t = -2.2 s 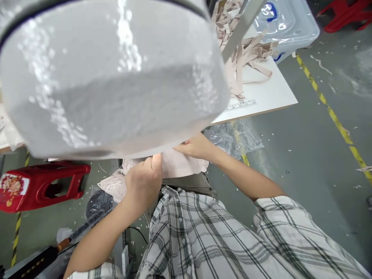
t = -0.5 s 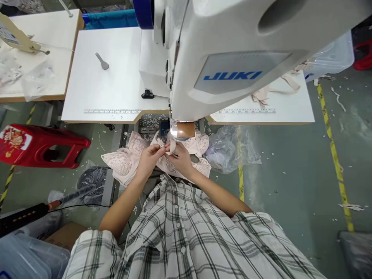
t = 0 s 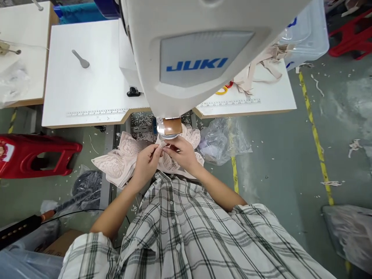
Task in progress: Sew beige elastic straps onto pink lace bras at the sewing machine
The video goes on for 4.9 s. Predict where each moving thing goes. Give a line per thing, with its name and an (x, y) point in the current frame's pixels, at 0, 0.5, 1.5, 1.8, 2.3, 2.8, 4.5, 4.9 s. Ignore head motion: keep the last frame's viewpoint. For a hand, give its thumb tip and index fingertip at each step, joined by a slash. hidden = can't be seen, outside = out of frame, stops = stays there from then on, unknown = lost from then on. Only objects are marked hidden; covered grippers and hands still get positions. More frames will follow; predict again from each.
pink lace bra: (173, 161) (184, 160) (171, 157) (175, 158) (170, 156) (177, 155) (186, 135) (189, 134)
red and yellow scissors: (224, 88) (218, 72) (181, 155) (191, 161) (180, 158) (198, 155) hidden hidden
beige elastic strap: (161, 144) hidden hidden (164, 154) (162, 151) (161, 148) hidden hidden
left hand: (161, 147)/(164, 152) (165, 144)/(163, 152) (162, 147)/(163, 154) (162, 141)/(159, 152) (161, 142)/(162, 149) (155, 141)/(158, 142) (169, 131)/(170, 123) (168, 131)/(171, 123)
right hand: (163, 146)/(161, 141) (221, 81)/(215, 79) (180, 163)/(178, 149) (190, 166)/(187, 153) (179, 165)/(176, 150) (197, 159)/(194, 150) unknown

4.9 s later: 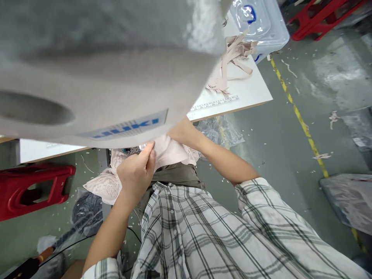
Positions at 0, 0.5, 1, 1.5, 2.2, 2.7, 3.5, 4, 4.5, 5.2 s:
pink lace bra: (171, 153) (170, 152) (167, 154) (168, 155) (171, 161) (176, 182) (184, 176) (178, 195) (181, 196) (178, 194)
beige elastic strap: hidden hidden hidden hidden hidden (199, 181) (190, 169) (190, 183) stops
left hand: (150, 153)/(152, 143) (148, 154)/(149, 143) (147, 154)/(149, 149) (150, 153)/(154, 149) (150, 159)/(152, 154) (166, 179)/(169, 178) (176, 185)/(178, 183) (171, 189)/(172, 194) (178, 194)/(173, 196) (177, 195)/(173, 194)
right hand: (154, 121)/(154, 123) (153, 120)/(151, 119) (153, 122)/(151, 122) (153, 121)/(152, 123) (167, 134)/(162, 134) (176, 201)/(180, 201) (189, 199)/(182, 169) (189, 204)/(188, 198) stops

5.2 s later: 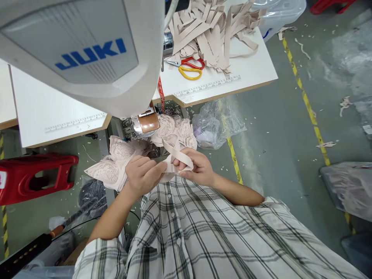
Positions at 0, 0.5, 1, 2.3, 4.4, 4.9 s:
pink lace bra: (169, 167) (167, 167) (161, 184) (168, 154) (154, 141) (158, 141)
beige elastic strap: (181, 157) (180, 156) (150, 158) hidden hidden hidden
left hand: (168, 168)/(164, 168) (165, 167)/(162, 168) (121, 170)/(128, 168) (153, 144)/(155, 149) (144, 125)/(150, 122) (145, 125)/(150, 125)
right hand: (179, 175)/(179, 171) (178, 176)/(178, 172) (190, 156)/(188, 153) (212, 83)/(204, 85) unknown

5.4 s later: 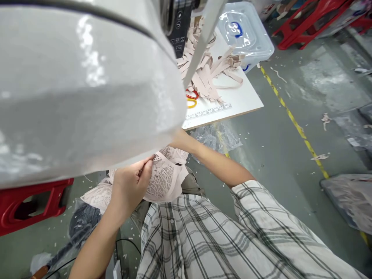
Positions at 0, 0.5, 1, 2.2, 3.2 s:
pink lace bra: (164, 175) (164, 169) (166, 168) (169, 164) (159, 169)
left hand: (149, 163)/(154, 157) (140, 169)/(145, 162) (144, 168)/(147, 160) (162, 169)/(156, 151) (130, 158)/(140, 157)
right hand: (148, 132)/(150, 132) (148, 132)/(145, 130) (149, 132)/(148, 130) (149, 130)/(147, 130) (161, 148)/(161, 144)

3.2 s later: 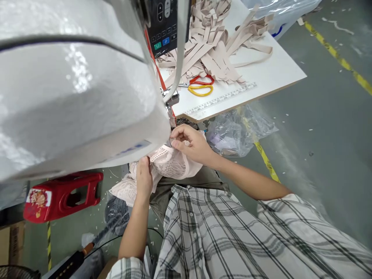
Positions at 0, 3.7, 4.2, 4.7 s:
pink lace bra: (173, 164) hidden (181, 172) (168, 200)

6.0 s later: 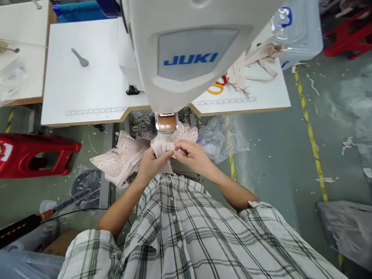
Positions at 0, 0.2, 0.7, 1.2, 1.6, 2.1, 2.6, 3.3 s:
pink lace bra: (162, 147) (162, 143) (167, 144) (170, 142) (170, 141) (176, 142) (153, 124) (154, 123)
beige elastic strap: (180, 150) (181, 148) (183, 143) (191, 143) (194, 146) (202, 143) (180, 115) (187, 119)
left hand: (173, 152)/(170, 154) (172, 148)/(169, 152) (177, 149)/(175, 151) (180, 147)/(175, 150) (182, 142)/(178, 143) (162, 147)/(168, 133) (163, 145)/(170, 127) (167, 141)/(174, 119)
right hand: (175, 151)/(174, 153) (178, 147)/(175, 147) (185, 147)/(187, 146) (185, 146)/(183, 143) (185, 143)/(183, 146) (189, 140)/(184, 140) (179, 121)/(191, 119) (178, 116)/(174, 119)

